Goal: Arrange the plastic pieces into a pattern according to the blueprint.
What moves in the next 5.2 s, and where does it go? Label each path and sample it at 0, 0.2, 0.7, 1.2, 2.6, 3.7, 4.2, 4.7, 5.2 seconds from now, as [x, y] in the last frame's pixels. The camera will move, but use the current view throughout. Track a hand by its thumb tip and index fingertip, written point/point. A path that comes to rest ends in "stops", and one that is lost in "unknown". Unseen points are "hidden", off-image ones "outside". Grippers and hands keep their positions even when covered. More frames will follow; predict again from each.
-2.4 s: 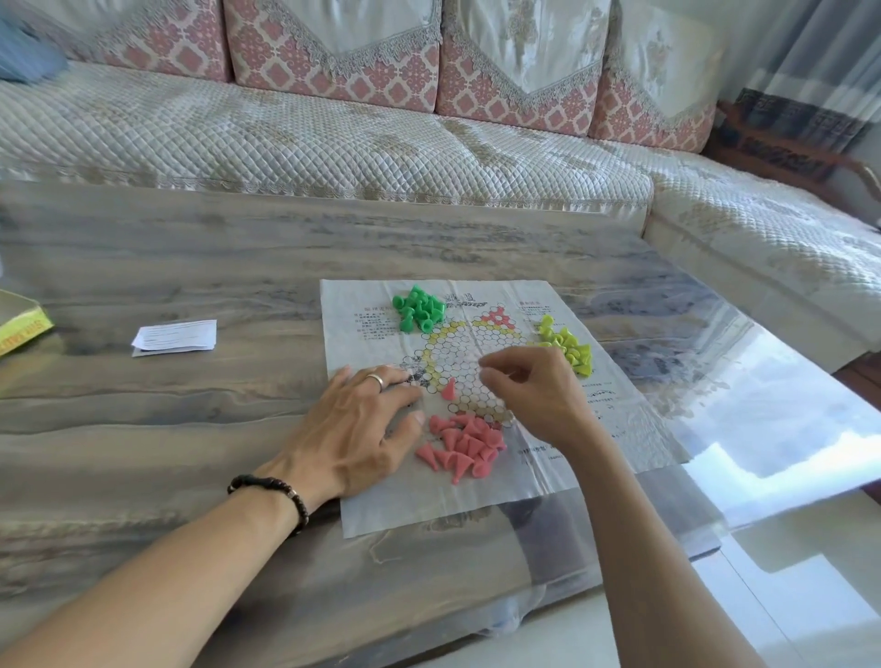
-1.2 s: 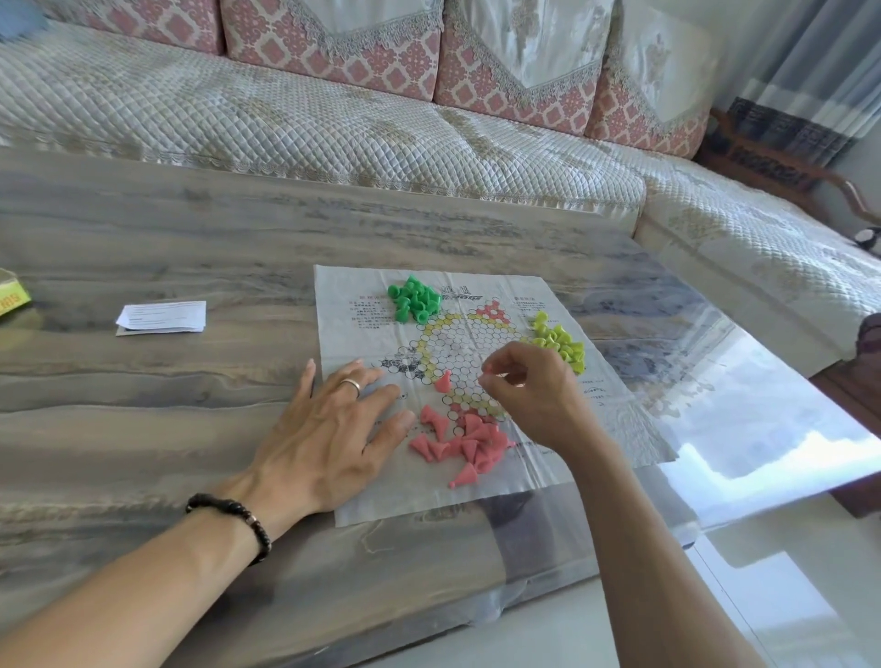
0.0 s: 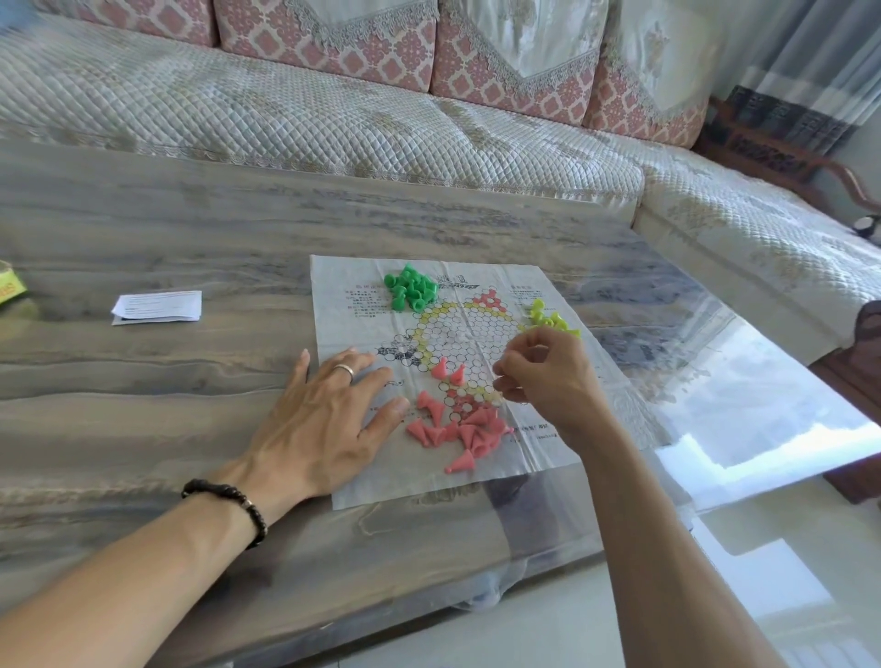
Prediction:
pink cone piece: hidden hidden hidden [479, 414] [489, 393] stops
pink cone piece: hidden hidden hidden hidden [501, 419] [530, 376] [506, 391] stops
right hand: [505, 363]/[507, 356] [489, 363]/[500, 353] [475, 385]/[475, 382] [482, 408]/[483, 404] [490, 386]/[491, 384] [535, 375]/[532, 387] [507, 390]/[502, 388] [508, 435]/[523, 436] [502, 426]/[517, 441]

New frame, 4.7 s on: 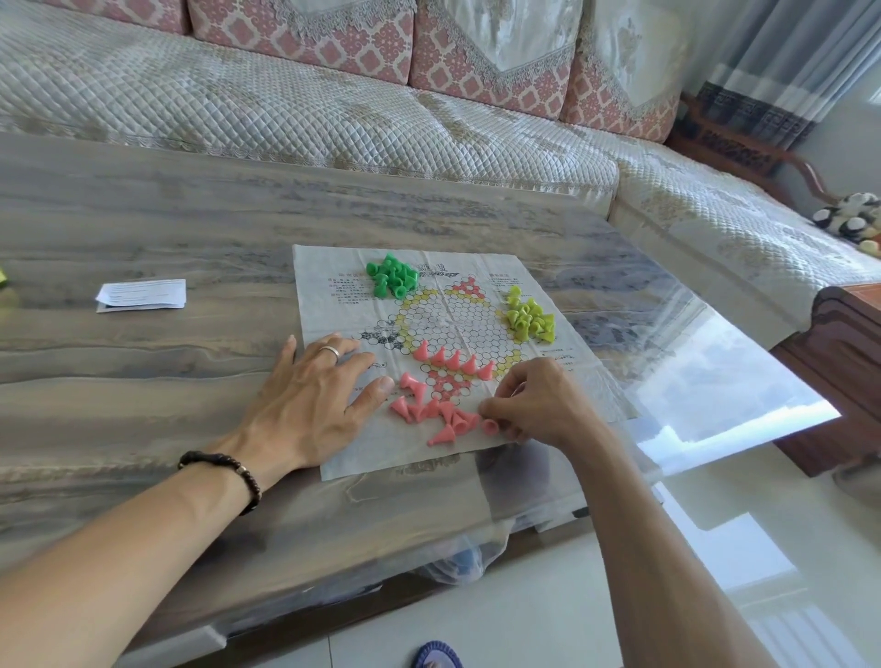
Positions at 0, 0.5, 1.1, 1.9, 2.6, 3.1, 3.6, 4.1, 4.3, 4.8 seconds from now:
pink cone piece: [490, 427] [487, 422] [488, 418] [475, 392] [472, 378] stops
pink cone piece: hidden hidden hidden [465, 418] [463, 418] [473, 381] [472, 378] [460, 369] [458, 377] [456, 379]
right hand: [487, 412]/[500, 412] [480, 403]/[495, 417] [487, 417]/[491, 418] [477, 391]/[488, 391] [463, 409]/[472, 411] [482, 386]/[476, 386] [477, 344]/[477, 352] [469, 353]/[467, 363] [471, 361]/[466, 372] [457, 368]/[448, 369]

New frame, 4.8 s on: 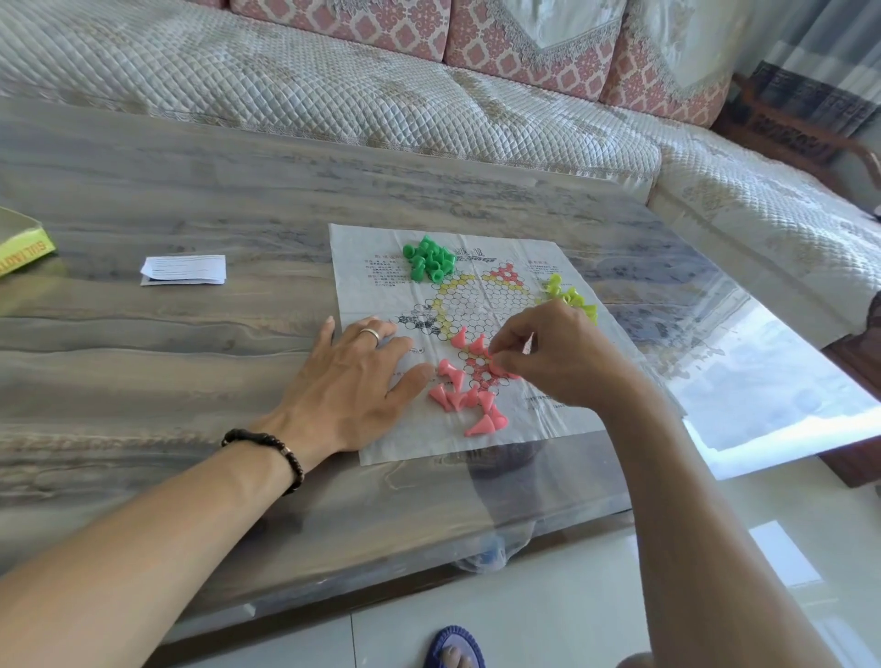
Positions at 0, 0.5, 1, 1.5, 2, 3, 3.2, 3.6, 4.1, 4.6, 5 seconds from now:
pink cone piece: [469, 399] [479, 367] [482, 356] stops
pink cone piece: hidden [456, 381] [456, 381] [456, 381] [465, 360] [477, 326] [471, 336] [464, 352] stops
pink cone piece: [445, 368] [445, 368] [445, 368] [445, 368] [445, 368] [445, 368] [445, 368] [445, 368] [444, 368] [484, 324] [480, 346]
right hand: [498, 357]/[488, 357] [493, 354]/[483, 356] [497, 341]/[485, 347] [480, 351]/[471, 350] [470, 360]/[471, 359] [484, 321]/[478, 322] [490, 324]/[474, 326] [474, 337]/[465, 338] [447, 365]/[440, 349] [484, 326]/[482, 323] [493, 343]/[484, 350]

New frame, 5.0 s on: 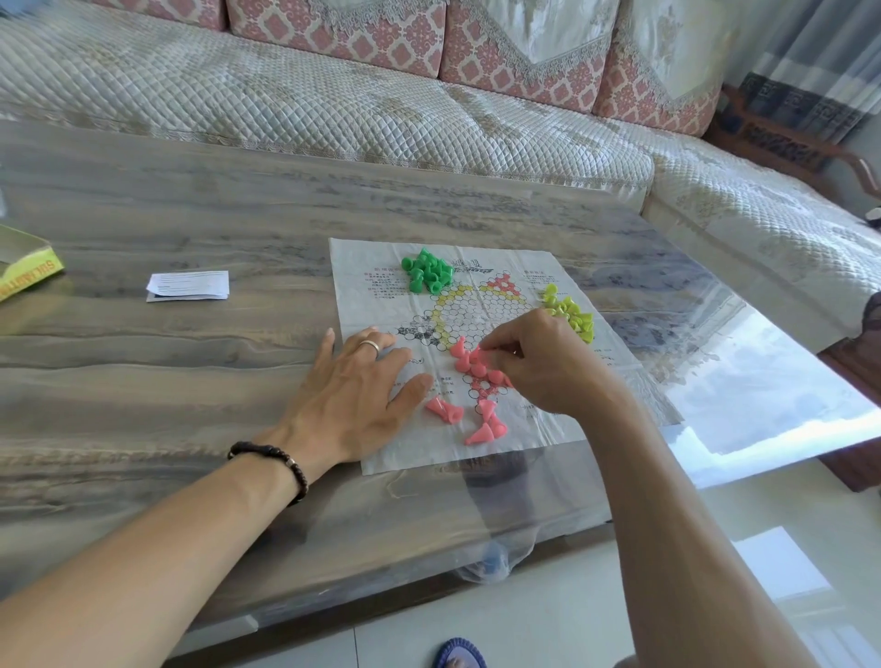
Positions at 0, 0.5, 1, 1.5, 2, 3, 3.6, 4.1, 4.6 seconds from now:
pink cone piece: [478, 355] [470, 374] stops
pink cone piece: [486, 409] [486, 409] [486, 409] [495, 376] [491, 377] [486, 380] stops
pink cone piece: [497, 428] [497, 428] [497, 428] [497, 428] [497, 428] [497, 428] [497, 428] [500, 429] [513, 392]
right hand: [491, 353]/[483, 359] [488, 363]/[471, 366] [484, 368]/[487, 372] [498, 371]/[506, 372] [510, 340]/[490, 331] [506, 369]/[491, 374] [500, 366]/[497, 369] [514, 425]/[501, 413] [525, 405]/[515, 404]

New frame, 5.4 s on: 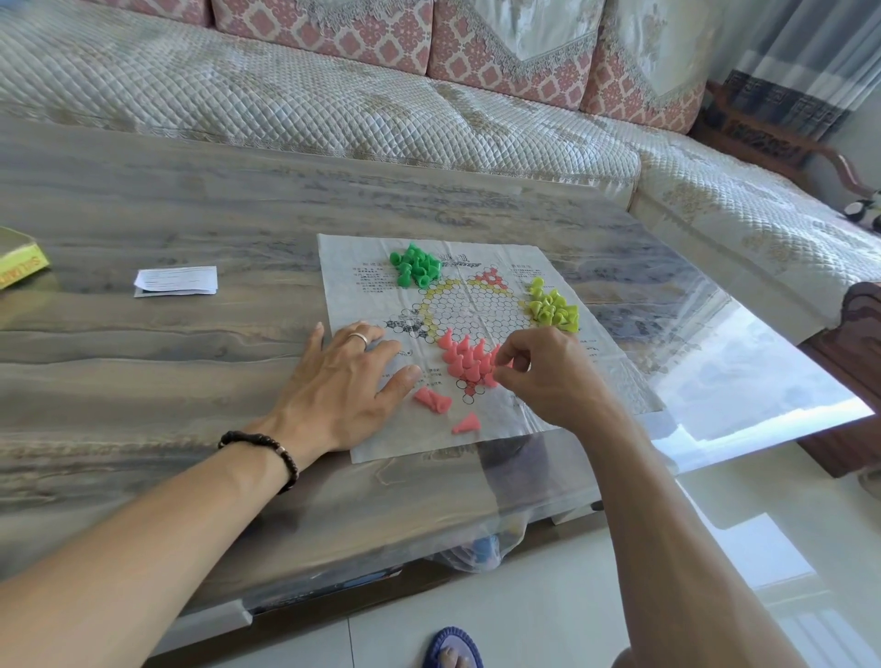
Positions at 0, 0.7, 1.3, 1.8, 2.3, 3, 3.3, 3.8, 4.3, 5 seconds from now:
pink cone piece: [467, 423] [467, 423] [486, 381] stops
pink cone piece: [440, 404] [440, 404] [440, 404] [440, 404] [457, 383] [480, 353] [473, 361] [464, 383] stops
pink cone piece: [424, 395] [424, 395] [424, 395] [424, 395] [424, 395] [424, 395] [424, 395] [424, 395] [426, 395] [490, 356]
left hand: [416, 366]/[400, 344] [417, 365]/[400, 344] [416, 365]/[400, 344] [415, 365]/[400, 345] [415, 365]/[400, 344] [416, 366]/[400, 344] [419, 363]/[399, 343] [417, 366]/[400, 344] [393, 367]/[395, 349] [401, 375]/[398, 339]
right hand: [497, 371]/[497, 371] [468, 428]/[466, 427] [487, 381]/[493, 382] [489, 385]/[487, 376] [417, 393]/[442, 387] [477, 349]/[482, 350] [479, 362]/[475, 360] [468, 372]/[460, 367] [420, 387]/[412, 373] [488, 359]/[485, 364]

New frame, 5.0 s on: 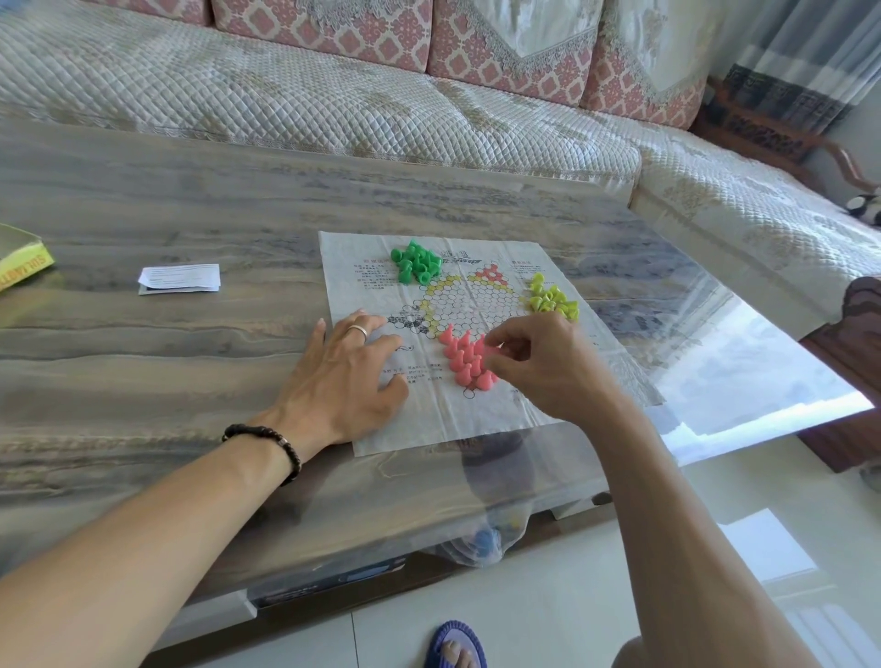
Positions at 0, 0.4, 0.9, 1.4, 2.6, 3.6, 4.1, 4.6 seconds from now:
pink cone piece: [490, 351] [473, 387] stops
green cone piece: hidden hidden hidden hidden [473, 240] [463, 272] stops
green cone piece: hidden hidden hidden hidden [440, 263] [440, 263] [455, 236] [462, 242]
left hand: [403, 370]/[399, 335] [402, 373]/[399, 336] [402, 374]/[399, 336] [405, 359]/[397, 320] [407, 287]/[392, 257] stops
right hand: [488, 354]/[485, 359] [478, 384]/[481, 386] [477, 390]/[472, 387] [485, 341]/[483, 344] [473, 245]/[471, 243] [453, 247]/[449, 241] [458, 233]/[460, 231] [465, 236]/[449, 232]

